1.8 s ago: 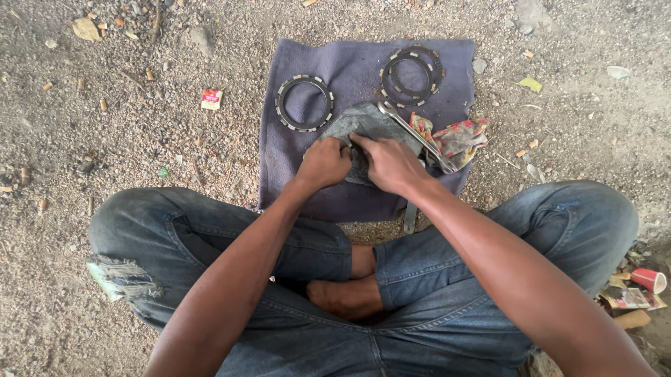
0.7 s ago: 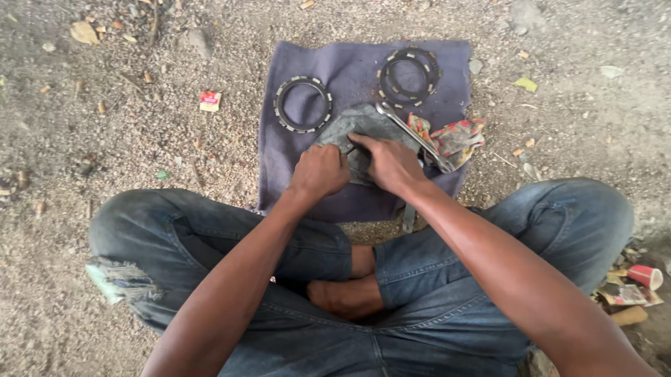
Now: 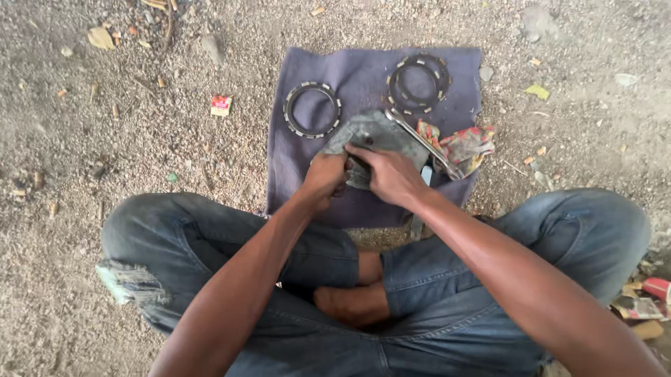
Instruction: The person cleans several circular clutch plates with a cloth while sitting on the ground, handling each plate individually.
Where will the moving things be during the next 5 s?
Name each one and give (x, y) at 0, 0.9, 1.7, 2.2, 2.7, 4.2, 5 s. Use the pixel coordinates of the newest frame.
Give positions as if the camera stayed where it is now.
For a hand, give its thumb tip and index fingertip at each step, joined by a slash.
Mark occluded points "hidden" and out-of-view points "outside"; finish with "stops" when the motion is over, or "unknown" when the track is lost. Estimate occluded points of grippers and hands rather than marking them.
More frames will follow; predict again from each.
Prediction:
dark sandpaper piece: (361, 165) (369, 155) (367, 151) (367, 156) (378, 144) (360, 158) (359, 159)
left hand: (345, 153)/(347, 165) (344, 161)/(345, 166) (347, 163)/(348, 169) (344, 156)/(345, 165) (345, 147)/(339, 164) (344, 148)/(336, 161) (337, 145)/(330, 159)
right hand: (374, 165)/(342, 141) (384, 163)/(354, 140) (383, 156)/(354, 142) (378, 163)/(346, 145) (373, 142)/(361, 130) (370, 162)/(347, 133) (373, 164)/(350, 136)

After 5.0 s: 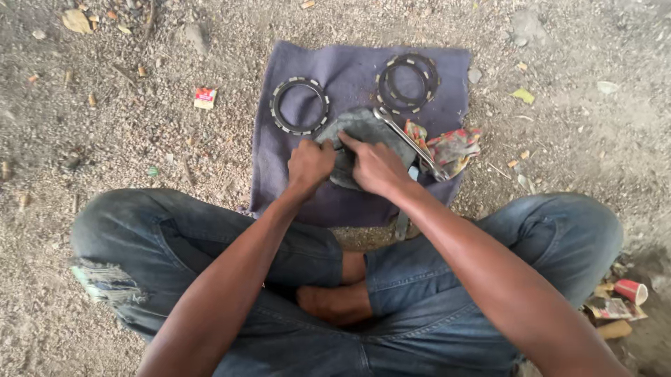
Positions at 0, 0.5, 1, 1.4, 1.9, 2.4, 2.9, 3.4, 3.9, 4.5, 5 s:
metal engine valve: (337, 150) (342, 151) (341, 148) (343, 151) (343, 150) (344, 153) (346, 152) (341, 137) (325, 148) stops
dark sandpaper piece: (349, 155) (365, 146) (353, 163) (353, 163) (353, 158) (359, 162) (375, 134) (372, 124) (345, 151) (335, 170) (344, 166)
left hand: (327, 140)/(319, 154) (335, 138)/(327, 152) (345, 141)/(333, 154) (346, 140)/(333, 157) (340, 142)/(328, 155) (341, 145)/(326, 155) (340, 145)/(329, 155) (328, 117)/(343, 133) (308, 107)/(325, 126) (315, 116)/(326, 132) (323, 116)/(332, 138)
right hand: (364, 161)/(341, 131) (383, 160)/(366, 121) (369, 169)/(350, 137) (367, 166)/(347, 136) (371, 166)/(347, 136) (374, 181)/(353, 144) (389, 156)/(396, 122) (380, 129)/(371, 128) (343, 144)/(342, 138) (340, 171)/(319, 165) (346, 167)/(328, 163)

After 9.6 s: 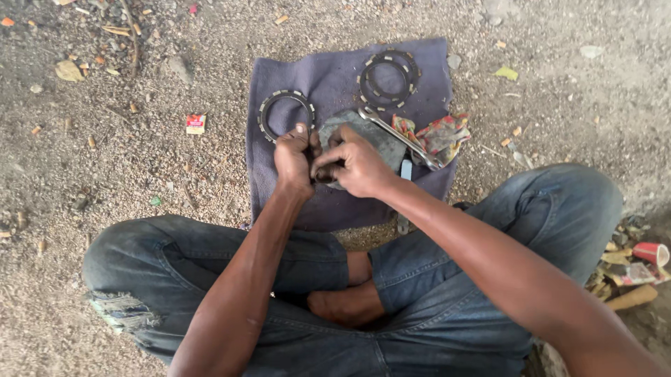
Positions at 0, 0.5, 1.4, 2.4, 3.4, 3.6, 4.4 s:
dark sandpaper piece: (326, 173) (328, 173) (320, 185) (321, 174) (317, 179) (317, 178) (322, 172)
right hand: (325, 172)/(311, 165) (323, 176)/(311, 169) (331, 185)/(309, 187) (327, 173)/(309, 170) (325, 179)/(305, 177) (320, 176)/(305, 172) (322, 169)/(308, 166)

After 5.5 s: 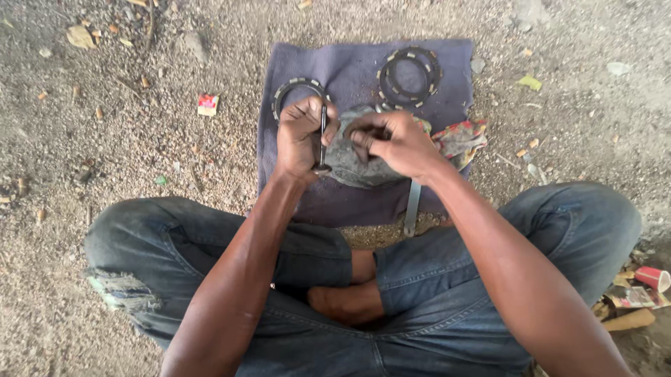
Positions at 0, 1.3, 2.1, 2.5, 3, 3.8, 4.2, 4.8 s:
metal engine valve: (323, 139) (347, 118) (353, 128) (354, 134) (356, 130) (361, 128) (357, 117) (356, 124)
dark sandpaper piece: (364, 140) (398, 114) (369, 120) (371, 120) (373, 122) (376, 122) (375, 114) (375, 117)
left hand: (318, 98)/(330, 115) (348, 123)/(356, 128) (349, 120)/(364, 127) (353, 126)/(365, 140) (350, 124)/(364, 135) (356, 126)/(369, 136) (351, 115)/(365, 125) (351, 120)/(363, 127)
right hand: (353, 140)/(347, 140) (399, 95)/(395, 88) (359, 119)/(357, 122) (359, 119)/(358, 125) (362, 119)/(364, 120) (366, 119)/(362, 120) (364, 112)/(364, 114) (362, 113)/(362, 117)

